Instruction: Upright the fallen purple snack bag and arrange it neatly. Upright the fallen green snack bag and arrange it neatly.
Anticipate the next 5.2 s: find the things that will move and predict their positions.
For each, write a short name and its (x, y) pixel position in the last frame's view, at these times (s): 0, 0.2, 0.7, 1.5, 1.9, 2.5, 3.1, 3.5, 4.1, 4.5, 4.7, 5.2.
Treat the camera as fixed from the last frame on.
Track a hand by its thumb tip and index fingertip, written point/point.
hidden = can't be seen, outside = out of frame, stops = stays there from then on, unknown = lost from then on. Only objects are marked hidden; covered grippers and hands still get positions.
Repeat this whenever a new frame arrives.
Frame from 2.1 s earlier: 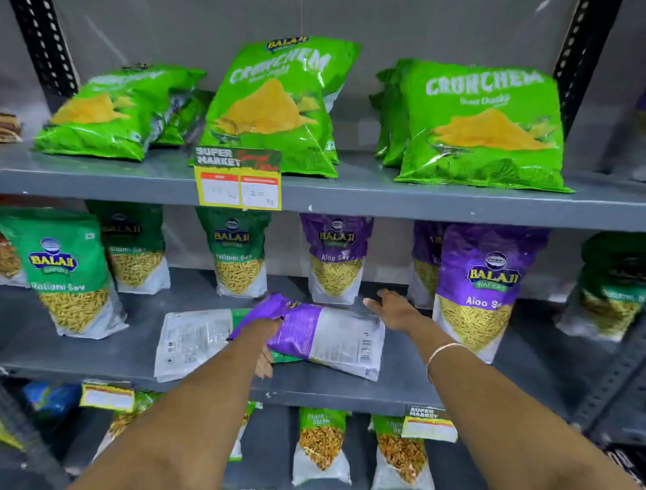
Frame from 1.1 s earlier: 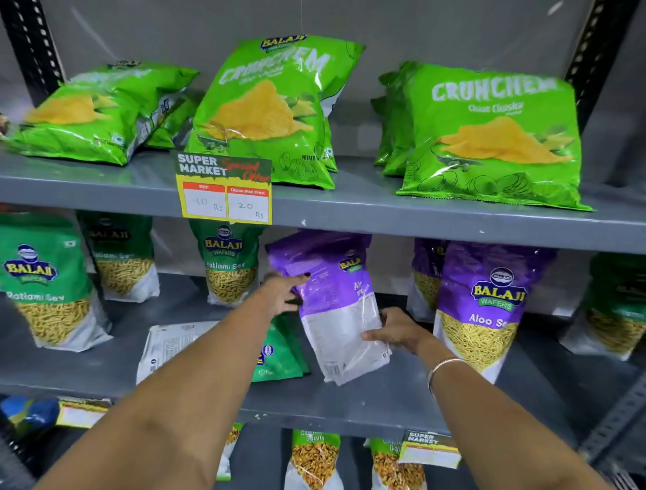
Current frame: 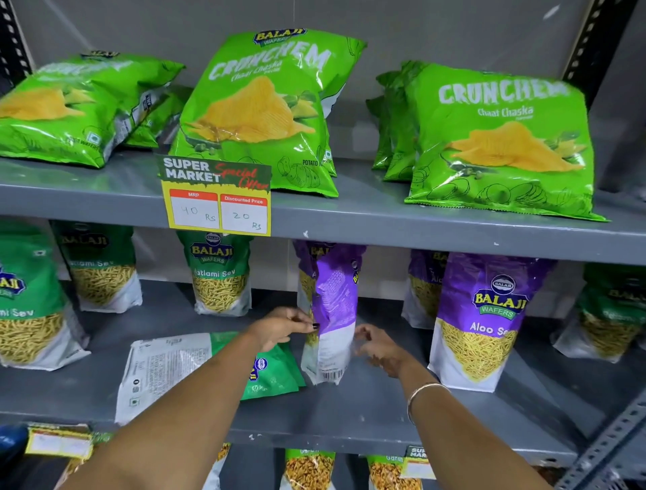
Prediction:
green Ratlami Sev snack bag: (207, 369) (207, 369) (207, 369) (207, 369) (147, 380) (108, 368) (136, 295) (143, 297) (147, 301) (165, 301) (181, 300) (180, 298)
left hand: (314, 331)/(313, 321) (324, 327)/(307, 307) (320, 333)/(299, 309) (316, 330)/(293, 311) (189, 333)/(186, 328) (159, 373)/(175, 353) (169, 341)/(159, 305) (141, 350)/(152, 332) (162, 351)/(172, 310) (160, 338)/(167, 316) (167, 335)/(171, 307) (173, 348)/(168, 323)
right hand: (355, 355)/(351, 337) (339, 363)/(336, 337) (331, 352)/(342, 323) (348, 346)/(358, 318) (270, 378)/(279, 393) (197, 370)/(196, 368) (191, 321)/(217, 294) (196, 314)/(231, 327) (161, 360)/(196, 325) (191, 350)/(213, 320) (214, 341)/(234, 316) (194, 342)/(220, 308)

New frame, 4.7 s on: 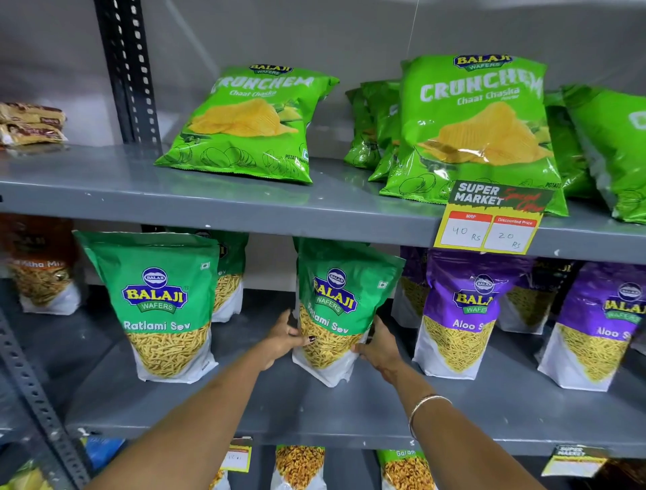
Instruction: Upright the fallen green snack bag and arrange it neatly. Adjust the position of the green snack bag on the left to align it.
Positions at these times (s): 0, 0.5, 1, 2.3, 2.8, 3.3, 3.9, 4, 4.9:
green Ratlami Sev snack bag: (338, 310) (333, 309) (338, 306) (338, 306) (338, 306) (338, 306) (338, 323) (337, 329) (335, 339)
green Ratlami Sev snack bag: (159, 307) (159, 307) (159, 307) (147, 335) (138, 340) stops
left hand: (308, 345)/(294, 316) (314, 357)/(297, 332) (276, 368)/(267, 371) (130, 400)/(128, 371) (108, 432)/(88, 443) (302, 363)/(287, 338) (314, 379)/(294, 354) (310, 386)/(289, 361) (302, 396)/(291, 366)
right hand: (353, 350)/(361, 324) (339, 351)/(346, 317) (334, 385)/(342, 393) (145, 397)/(180, 361) (192, 390)/(229, 372) (353, 362)/(371, 341) (353, 372)/(359, 347) (352, 379)/(360, 352) (349, 393)/(361, 363)

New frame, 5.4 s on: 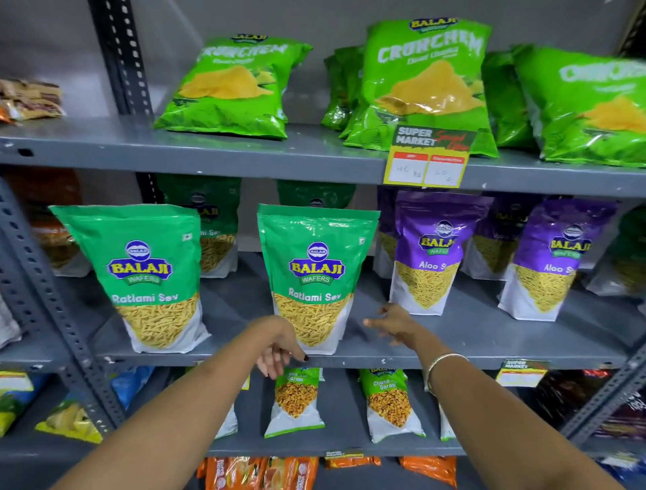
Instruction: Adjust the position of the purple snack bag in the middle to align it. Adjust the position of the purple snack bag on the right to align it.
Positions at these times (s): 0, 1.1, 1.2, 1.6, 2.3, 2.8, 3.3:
purple Aloo Sev snack bag: (431, 253) (442, 268) (445, 273) (450, 280) stops
purple Aloo Sev snack bag: (552, 259) (552, 259) (552, 259) (552, 259) (552, 259) (537, 261) (542, 272)
left hand: (307, 357)/(287, 367) (442, 318)/(408, 310) (445, 321)/(405, 315) (434, 327)/(403, 317) (458, 362)/(453, 368) (558, 304)/(502, 289) (547, 325)/(539, 310)
right hand: (360, 321)/(372, 318) (443, 322)/(446, 301) (445, 326)/(448, 305) (448, 335)/(450, 311) (498, 321)/(508, 306) (559, 303)/(556, 290) (571, 326)/(559, 306)

